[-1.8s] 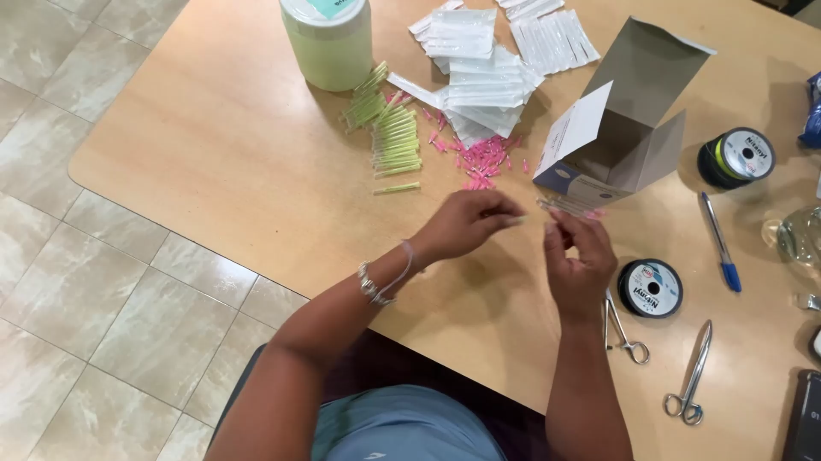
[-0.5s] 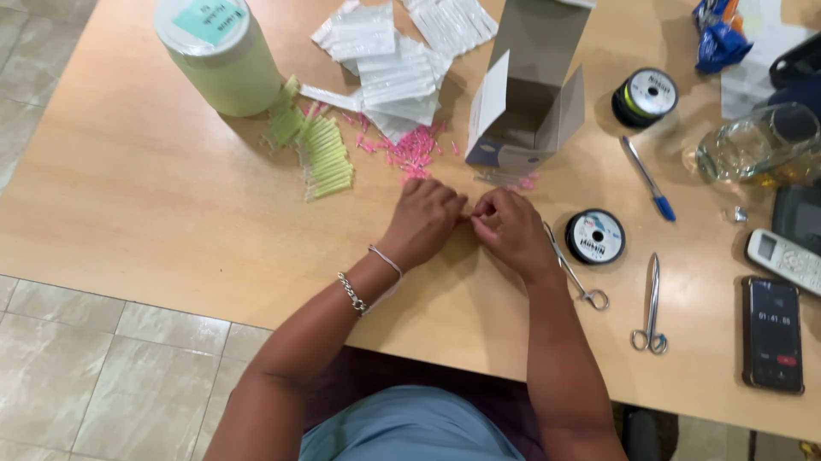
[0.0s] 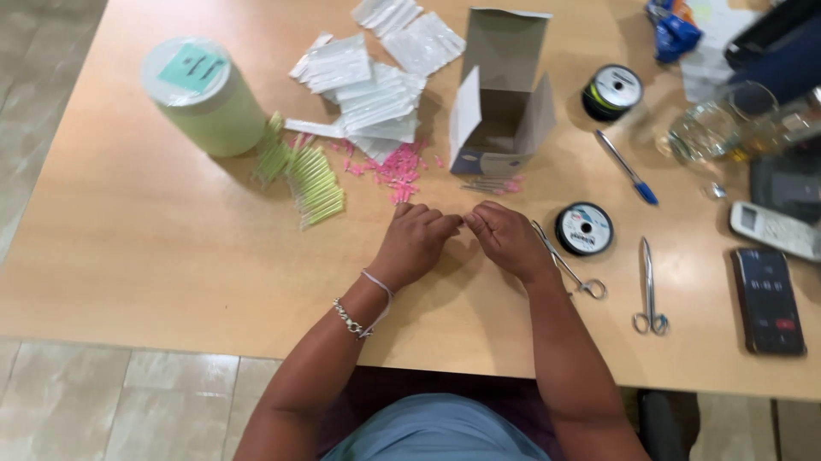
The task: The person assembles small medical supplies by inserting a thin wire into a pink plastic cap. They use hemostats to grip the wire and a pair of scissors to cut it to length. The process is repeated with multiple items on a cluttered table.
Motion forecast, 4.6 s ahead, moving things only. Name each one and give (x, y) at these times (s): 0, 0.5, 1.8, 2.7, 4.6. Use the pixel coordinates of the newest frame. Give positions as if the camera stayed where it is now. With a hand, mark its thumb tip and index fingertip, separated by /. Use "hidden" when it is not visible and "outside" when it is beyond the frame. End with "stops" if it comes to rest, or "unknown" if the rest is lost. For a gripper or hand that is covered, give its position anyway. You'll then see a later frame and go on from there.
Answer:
needle with pink hub: (463, 219) (509, 242) (495, 229) stops
black spool of line with white and teal label: (584, 229) (584, 229) (503, 194) (495, 255) (501, 335)
left hand: (452, 226)/(457, 226) (433, 223)/(439, 216) (478, 216)/(484, 201) (370, 154)/(381, 155) (319, 236)/(329, 207)
right hand: (469, 214)/(476, 232) (506, 245)/(509, 242) (483, 218)/(532, 173) (487, 258)/(502, 191) (463, 303)/(461, 313)

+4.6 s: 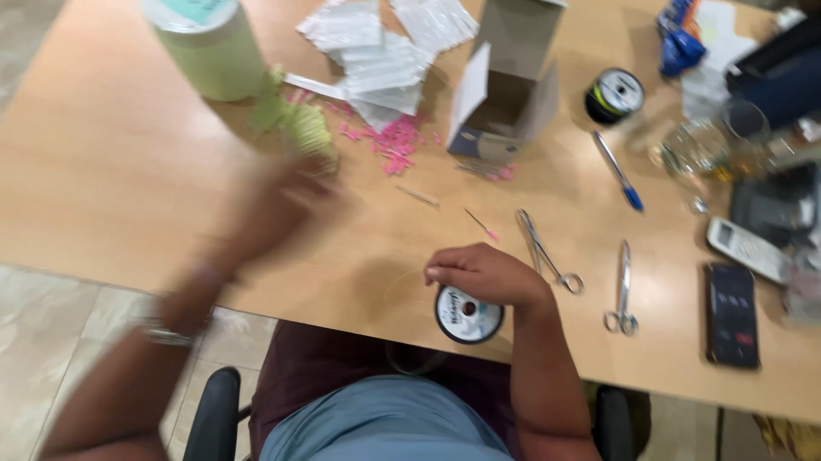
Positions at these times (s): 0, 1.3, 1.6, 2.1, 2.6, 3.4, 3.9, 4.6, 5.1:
black spool of line with white and teal label: (468, 310) (572, 226) stops
steel scissors: (623, 293) hidden (617, 287) (627, 277) (564, 256) (560, 244) (555, 235) (571, 240) (632, 283)
left hand: (298, 192)/(312, 166) (548, 210)/(546, 207) (549, 209)/(548, 206) (547, 208)/(545, 204) (545, 206)/(545, 202) (543, 200)/(542, 197) (542, 200)/(540, 197) (545, 196)/(544, 194) (519, 167)/(521, 172)
right hand: (434, 273)/(432, 284) (622, 206)/(630, 212) (617, 316)/(627, 310) (622, 310)/(634, 306) (568, 268)/(550, 285) (561, 254)/(548, 276) (554, 248)/(542, 270) (552, 250)/(548, 264) (617, 312)/(647, 306)

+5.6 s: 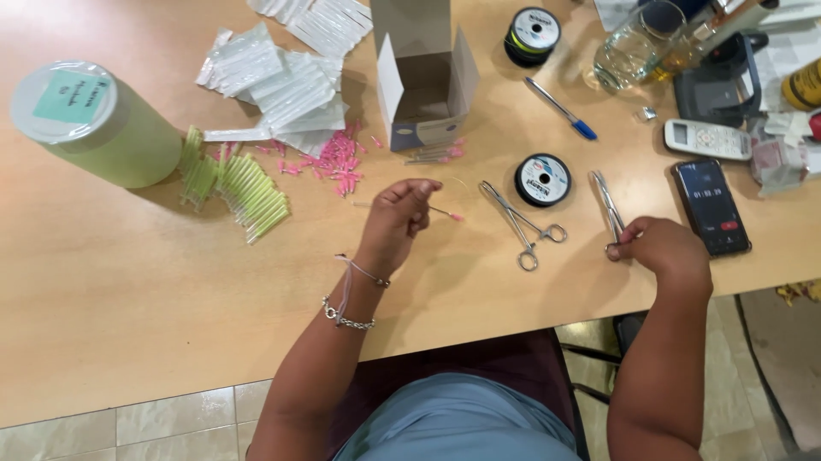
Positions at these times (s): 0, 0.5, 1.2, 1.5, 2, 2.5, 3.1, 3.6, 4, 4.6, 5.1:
needle with pink hub: (448, 214) (448, 214) (418, 192) (406, 182) (385, 167) (391, 168) (393, 168) (397, 170) (389, 167) (400, 172) (387, 168)
length of thin yellow-green line: (450, 181) (436, 187) (519, 163) (488, 171) (431, 187) (426, 188) (425, 189) (423, 188) (413, 195) (422, 193) (414, 194)
left hand: (427, 185)/(438, 187) (432, 187)/(439, 191) (450, 216)/(452, 214) (423, 186)/(426, 183) (376, 163)/(377, 152) (384, 164)/(385, 156) (383, 164)/(384, 156) (385, 164)/(386, 157) (380, 162)/(381, 156) (390, 166)/(392, 159) (372, 159)/(372, 150)
right hand: (610, 253)/(627, 247) (439, 197)/(441, 182) (585, 121)/(584, 117) (519, 133)/(526, 125) (432, 191)/(452, 190) (430, 192)/(449, 194) (428, 192)/(448, 195) (425, 189)/(438, 186) (418, 201)/(438, 174) (424, 193)/(434, 188) (427, 194)/(439, 187)

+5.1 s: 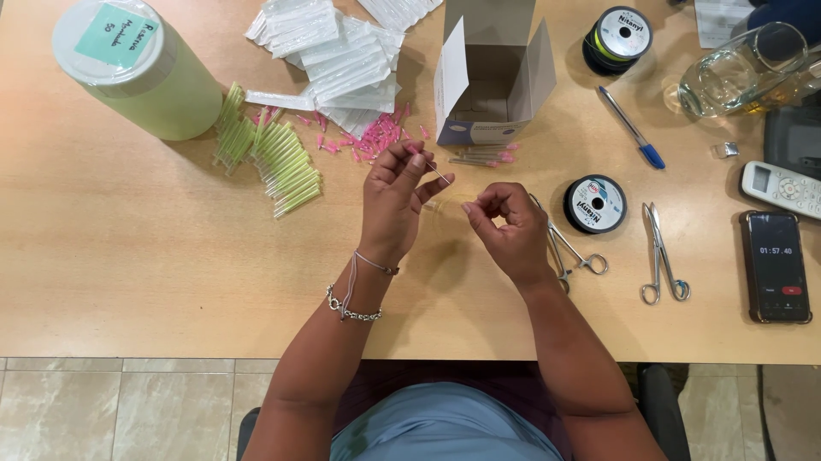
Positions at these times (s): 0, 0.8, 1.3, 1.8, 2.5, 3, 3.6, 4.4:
needle with pink hub: (434, 169) (490, 214) (478, 204) (479, 204) (474, 219) (480, 212) (480, 212) (358, 153)
length of thin yellow-green line: (457, 201) (497, 202) (551, 170) (484, 194) (473, 266) (514, 175) (504, 181) hidden
left hand: (419, 156)/(421, 145) (488, 218)/(495, 208) (477, 207)/(483, 196) (480, 209)/(483, 198) (480, 209)/(482, 199) (480, 211)/(484, 200) (482, 211)/(486, 200) (352, 144)/(353, 127)
right hand: (470, 203)/(485, 198) (502, 192)/(503, 197) (662, 161)/(660, 161) (492, 189)/(493, 183) (479, 197)/(483, 182) (520, 173)/(523, 171) (522, 168)/(525, 168) (477, 283)/(456, 228)

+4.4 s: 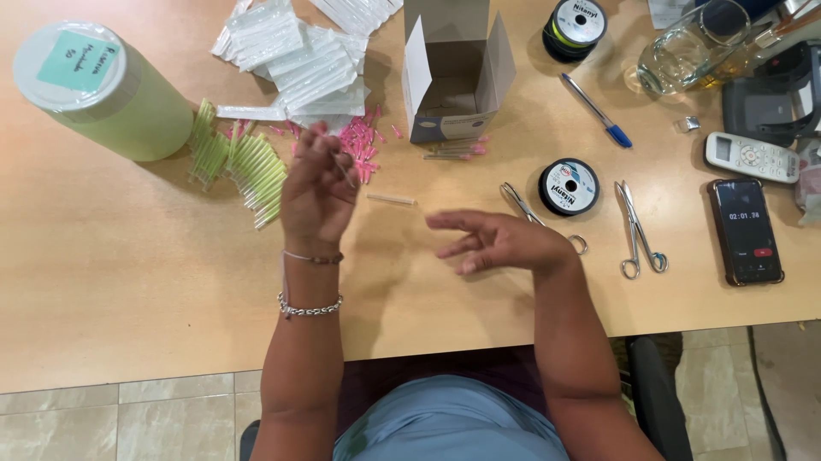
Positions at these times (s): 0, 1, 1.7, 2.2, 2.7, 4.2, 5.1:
needle with pink hub: (333, 154) (417, 160) (386, 137) (397, 142) (403, 140) (416, 152) (414, 150)
steel hemostat clamp: (531, 219) (546, 224) (412, 196) (422, 183) (426, 181) (424, 189) (418, 190)
length of thin yellow-green line: hidden (381, 158) (344, 149) (363, 146) (371, 146) hidden hidden
left hand: (327, 146)/(326, 129) (405, 167)/(394, 160) (376, 148)/(362, 144) (390, 150)/(379, 141) (385, 148)/(388, 140) (404, 155)/(404, 153) (396, 152)/(404, 156)
right hand: (463, 270)/(437, 219) (526, 263)/(550, 246) (403, 246)/(406, 229) (407, 231)/(429, 225) (409, 229)/(432, 224) (413, 237)/(431, 232) (408, 233)/(429, 236)

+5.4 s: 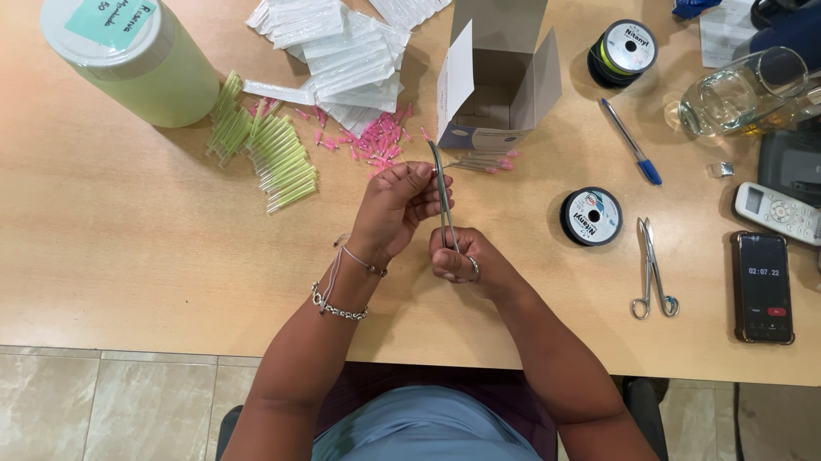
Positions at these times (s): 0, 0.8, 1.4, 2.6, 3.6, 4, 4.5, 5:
needle with pink hub: (446, 165) (454, 162) (416, 133) (477, 179) (695, 162) (709, 170) hidden hidden
steel hemostat clamp: (445, 207) (446, 206) (478, 242) (517, 255) stops
length of thin yellow-green line: hidden hidden hidden (432, 173) (476, 136) (458, 156) hidden hidden
left hand: (429, 163)/(434, 171) (430, 163)/(436, 168) (395, 145)/(408, 143) (447, 174)/(452, 183) (282, 120)/(285, 115) (197, 121)/(198, 119) (441, 185)/(411, 124) (467, 187)/(470, 183)
right hand: (426, 252)/(436, 261) (427, 250)/(441, 260) (471, 295)/(490, 240) (458, 181)/(461, 177) (673, 155)/(671, 159) (687, 158)/(692, 166) (744, 122)/(737, 122) unknown

